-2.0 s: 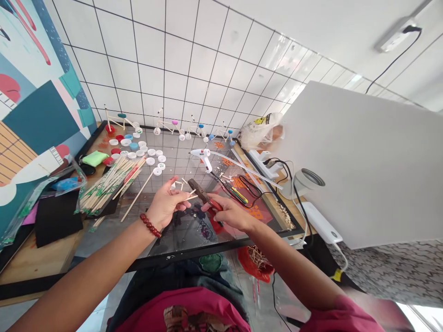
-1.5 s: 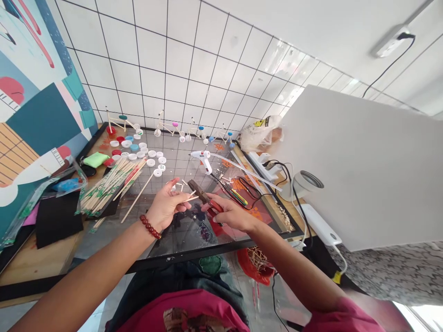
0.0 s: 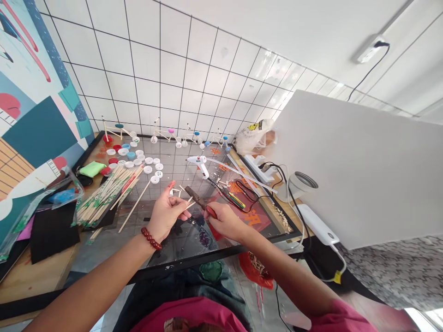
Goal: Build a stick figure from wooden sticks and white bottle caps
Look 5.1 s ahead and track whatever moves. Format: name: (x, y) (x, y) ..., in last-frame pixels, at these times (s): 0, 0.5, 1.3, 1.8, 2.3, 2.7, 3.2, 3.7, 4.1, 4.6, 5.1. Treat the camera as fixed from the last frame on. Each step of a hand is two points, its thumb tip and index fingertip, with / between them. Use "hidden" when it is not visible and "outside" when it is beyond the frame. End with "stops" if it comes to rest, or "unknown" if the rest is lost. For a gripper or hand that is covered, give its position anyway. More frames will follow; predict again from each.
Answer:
red-handled pliers: (201, 203) (203, 202) (201, 203) (201, 203) (201, 204) (200, 204) (199, 205) (202, 208) (201, 203) (210, 188) (208, 202)
short wooden stick: (190, 205) (190, 202) (189, 203) (189, 204) (189, 204) (187, 205) (187, 205) (190, 206) (189, 204) (184, 195) (181, 189)
short wooden stick: (189, 200) (189, 196) (187, 198) (187, 198) (188, 199) (187, 200) (187, 200) (189, 201) (189, 199) (182, 191) (178, 186)
left hand: (193, 201)/(174, 183) (191, 199)/(174, 182) (190, 199)/(174, 184) (188, 200)/(173, 183) (189, 199)/(174, 183) (190, 201)/(172, 181) (190, 200)/(173, 182) (193, 201)/(176, 181) (193, 201)/(174, 180) (185, 193)/(167, 177) (178, 193)/(170, 182)
right hand: (212, 219)/(206, 220) (211, 223)/(203, 215) (206, 223)/(201, 216) (208, 223)/(203, 218) (211, 226)/(202, 217) (212, 225)/(200, 219) (202, 220)/(202, 215) (203, 219)/(205, 220) (204, 216)/(205, 217) (199, 198)/(208, 198) (208, 208)/(214, 204)

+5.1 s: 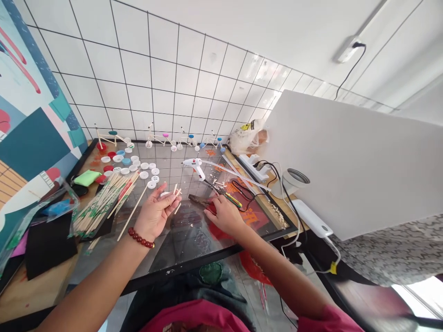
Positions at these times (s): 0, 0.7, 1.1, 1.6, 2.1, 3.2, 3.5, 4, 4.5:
red-handled pliers: (206, 204) (220, 204) stops
short wooden stick: (178, 193) (182, 195) (175, 194) (176, 194) (178, 201) (188, 210) (184, 222) (148, 216) (140, 209)
short wooden stick: (174, 190) (180, 193) (173, 191) (173, 189) hidden (188, 199) (181, 202) (172, 206) (172, 206)
left hand: (175, 196)/(167, 186) (184, 195)/(172, 188) (175, 193)/(169, 188) (177, 191)/(166, 187) (181, 194)/(168, 189) (188, 207)/(178, 186) (179, 220)/(174, 196) (142, 219)/(131, 196) (135, 215)/(127, 192)
right hand: (206, 210)/(212, 206) (182, 193)/(182, 199) (175, 186)/(174, 190) (176, 183)/(173, 183) (178, 188)/(177, 192) (187, 192)/(191, 202) (192, 207)/(191, 202) (207, 203)/(204, 200) (172, 219)/(167, 219)

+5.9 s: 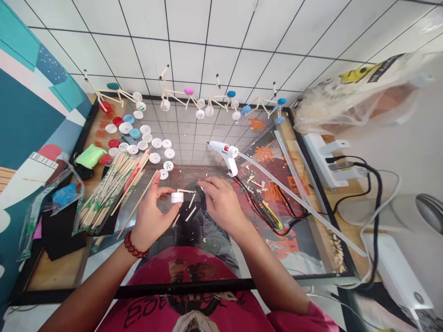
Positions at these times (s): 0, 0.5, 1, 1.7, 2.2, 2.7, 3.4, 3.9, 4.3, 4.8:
white bottle-cap wheel with attached stick: (177, 197) (177, 199) (178, 207) (167, 200) (172, 203) (167, 201) (174, 209) (172, 202) (169, 199) (166, 199)
short wooden stick: (191, 213) (191, 213) (191, 213) (191, 216) (195, 200) (191, 209) (190, 207) (191, 208) (192, 210) (193, 214)
left hand: (180, 202)/(161, 171) (178, 205)/(160, 175) (184, 217)/(171, 180) (175, 209)/(166, 183) (173, 208)/(164, 178) (169, 204)/(159, 177) (175, 213)/(168, 184) (173, 207)/(163, 179) (173, 205)/(160, 176) (166, 204)/(157, 178)
right hand: (207, 191)/(195, 185) (200, 194)/(191, 188) (194, 193)/(189, 196) (196, 212)/(193, 217) (199, 205)/(192, 201) (199, 208)/(189, 209) (196, 205)/(188, 207) (197, 207)/(192, 208) (199, 208)/(195, 206) (217, 163)/(222, 160)

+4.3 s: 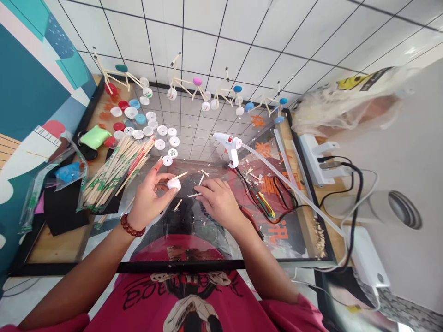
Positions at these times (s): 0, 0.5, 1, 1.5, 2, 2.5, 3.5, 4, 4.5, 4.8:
white hot glue gun: (229, 143) (228, 143) (207, 183) (202, 190) (202, 192) (196, 195) (201, 192) (201, 193) (200, 194) (215, 172)
white bottle-cap wheel with attached stick: (174, 184) (172, 182) (165, 176) stops
left hand: (177, 189)/(165, 161) (172, 186)/(163, 162) (165, 177)/(157, 162) (165, 179)/(158, 162) (165, 179)/(158, 162) stops
right hand: (200, 194)/(196, 192) (220, 154)/(224, 151) (210, 196)/(204, 190) (208, 204)/(204, 193) (208, 206)/(205, 194) (204, 208)/(202, 194) (207, 205)/(205, 193) (207, 207)/(204, 194) (205, 208)/(203, 194) (216, 184)/(214, 175)

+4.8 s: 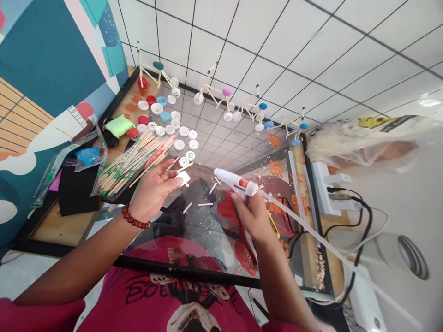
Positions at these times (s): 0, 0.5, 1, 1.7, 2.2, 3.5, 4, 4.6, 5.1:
white hot glue gun: (236, 183) (243, 159) (237, 155) stops
white bottle-cap wheel with attached stick: (183, 177) (181, 176) (184, 178) (185, 181) (191, 189) (193, 190) stops
left hand: (184, 180)/(175, 163) (183, 177)/(173, 161) (186, 180)/(176, 162) (187, 183)/(178, 164) (194, 190)/(183, 169) (196, 192)/(185, 172) (197, 192)/(186, 172) stops
right hand: (231, 194)/(230, 185) (236, 166)/(236, 162) (231, 169)/(235, 158) (232, 197)/(231, 190) (212, 204)/(206, 204) (209, 204)/(202, 203) (207, 201)/(202, 200) (207, 200)/(201, 199) (209, 202)/(207, 197)

